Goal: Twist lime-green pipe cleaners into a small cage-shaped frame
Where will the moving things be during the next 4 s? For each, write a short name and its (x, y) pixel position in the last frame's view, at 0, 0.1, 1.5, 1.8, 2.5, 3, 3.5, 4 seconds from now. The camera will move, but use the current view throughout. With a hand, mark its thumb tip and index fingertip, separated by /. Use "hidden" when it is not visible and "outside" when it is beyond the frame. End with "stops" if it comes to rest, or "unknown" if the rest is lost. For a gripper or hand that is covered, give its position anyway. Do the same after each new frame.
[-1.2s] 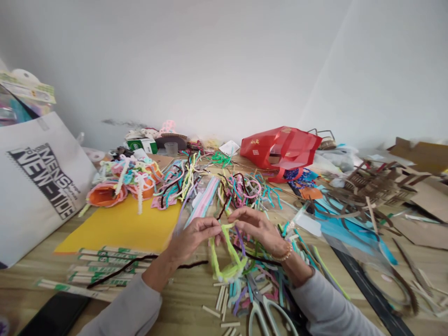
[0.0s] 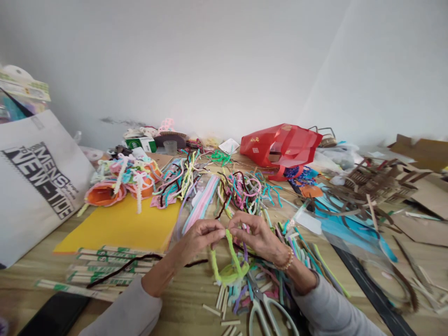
lime-green pipe cleaner cage frame: (229, 257) (229, 257) (231, 259) (231, 259) (230, 256) (229, 256) (227, 259) (230, 235)
left hand: (227, 233)/(223, 244) (227, 233)/(224, 244) (227, 231)/(223, 242) (230, 235)/(225, 243) (224, 229)/(221, 238) (226, 227)/(221, 241) (229, 234)/(224, 243) (220, 219)/(221, 215)
right hand: (231, 230)/(231, 236) (231, 231)/(231, 236) (231, 231)/(234, 235) (231, 233)/(234, 238) (232, 228)/(233, 232) (230, 230)/(233, 235) (229, 230)/(233, 235) (240, 215)/(240, 218)

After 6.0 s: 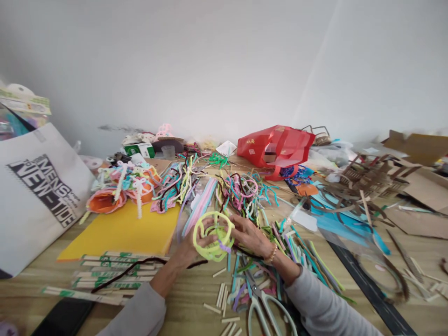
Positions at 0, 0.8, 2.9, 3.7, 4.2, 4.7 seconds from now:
lime-green pipe cleaner cage frame: (214, 236) (217, 236) (213, 247) (211, 254) (214, 260) (218, 256)
gray pipe cleaner: hidden hidden hidden (250, 177) (237, 165) (221, 204)
left hand: (220, 240)/(223, 221) (218, 235)/(220, 217) (214, 231)/(221, 234) (214, 235)/(224, 238) (218, 241)/(226, 248) (216, 243)/(224, 240)
right hand: (226, 229)/(222, 228) (224, 232)/(224, 233) (230, 240)/(226, 238) (264, 187)/(263, 192) (266, 188)/(265, 193) (247, 210)/(247, 215)

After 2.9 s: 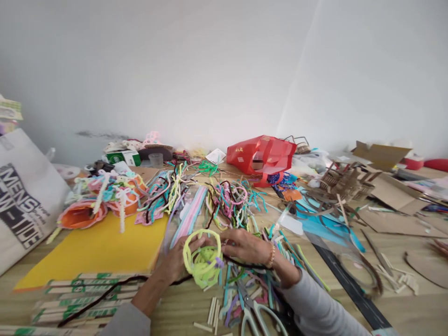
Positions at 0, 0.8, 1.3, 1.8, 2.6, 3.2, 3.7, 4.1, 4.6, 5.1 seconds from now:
lime-green pipe cleaner cage frame: (204, 259) (202, 266) (205, 272) (209, 268) (202, 261) (210, 257) (205, 250) stops
gray pipe cleaner: hidden (239, 185) (228, 173) (212, 213) (224, 227) (220, 232) stops
left hand: (205, 241)/(212, 243) (205, 245)/(215, 248) (209, 252)/(218, 258) (208, 254)/(215, 250) (206, 247)/(212, 240) (206, 246)/(213, 235) (191, 237)/(195, 225) (184, 246)/(185, 250) (187, 261)/(197, 257) (188, 258)/(198, 258)
right hand: (222, 249)/(217, 248) (253, 194)/(253, 199) (255, 195)/(254, 200) (238, 217)/(238, 222) (250, 222)/(251, 226) (237, 232)/(238, 235) stops

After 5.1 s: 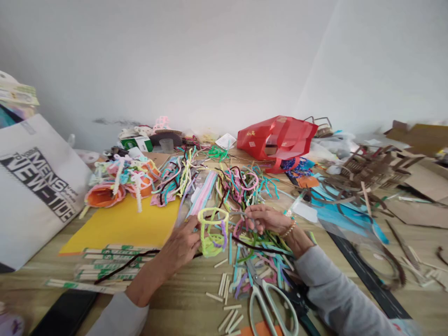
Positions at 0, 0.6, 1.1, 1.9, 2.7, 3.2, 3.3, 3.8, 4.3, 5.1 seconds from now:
lime-green pipe cleaner cage frame: (214, 231) (208, 234) (208, 235) (223, 241) (221, 245) (221, 242) (219, 240) (220, 243) (219, 236) (216, 231)
gray pipe cleaner: (230, 215) (222, 221) (218, 229) (223, 230) (220, 240) (219, 233) (218, 227) (214, 231) (204, 230) (211, 246)
left hand: (199, 238)/(208, 238) (200, 224)/(207, 222) (200, 225)/(206, 220) (220, 232)/(225, 230) (221, 236)/(224, 234) (218, 233)/(223, 228) (216, 230)/(221, 226) (217, 236)/(220, 234) (211, 232)/(213, 235) (219, 244)/(222, 236)
right hand: (246, 215)/(247, 220) (246, 219)/(237, 222) (240, 234)/(237, 237) (229, 230)/(235, 241) (225, 238)/(227, 244) (228, 228)/(229, 232) (231, 220)/(231, 220) (226, 235)/(221, 230) (215, 245)/(215, 244) (225, 240)/(216, 235)

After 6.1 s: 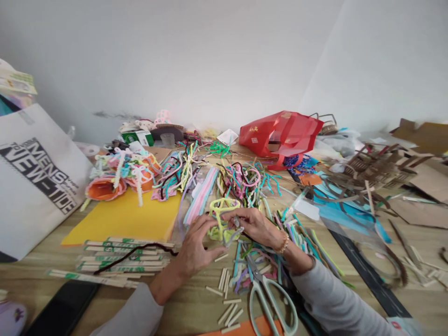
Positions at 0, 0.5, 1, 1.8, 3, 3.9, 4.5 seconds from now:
lime-green pipe cleaner cage frame: (224, 221) (222, 220) (221, 223) (223, 230) (218, 234) (224, 228) (223, 228)
gray pipe cleaner: (233, 234) (231, 227) (228, 228) (222, 234) (219, 242) (223, 234) (221, 231)
left hand: (224, 247)/(221, 227) (217, 235)/(216, 238) (208, 215)/(214, 218) (209, 221)/(210, 227) (201, 219)/(201, 214) (219, 235)/(220, 237) (219, 235)/(220, 238)
right hand: (236, 222)/(223, 221) (225, 235)/(226, 229) (228, 230)/(231, 240) (234, 230)/(231, 239) (224, 245)/(223, 248) (232, 239)/(216, 228) (224, 243)/(215, 222)

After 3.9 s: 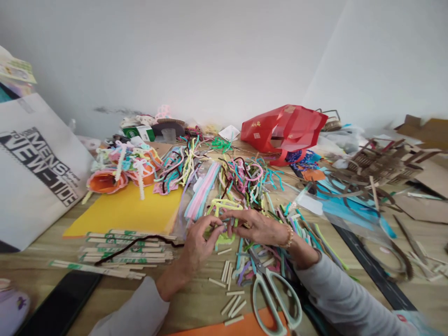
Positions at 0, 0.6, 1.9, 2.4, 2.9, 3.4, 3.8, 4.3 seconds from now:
right hand: (235, 231)/(219, 220) (227, 235)/(217, 214) (226, 226)/(223, 227) (227, 227)/(226, 230) (225, 225)/(228, 230) (226, 227)/(227, 229) stops

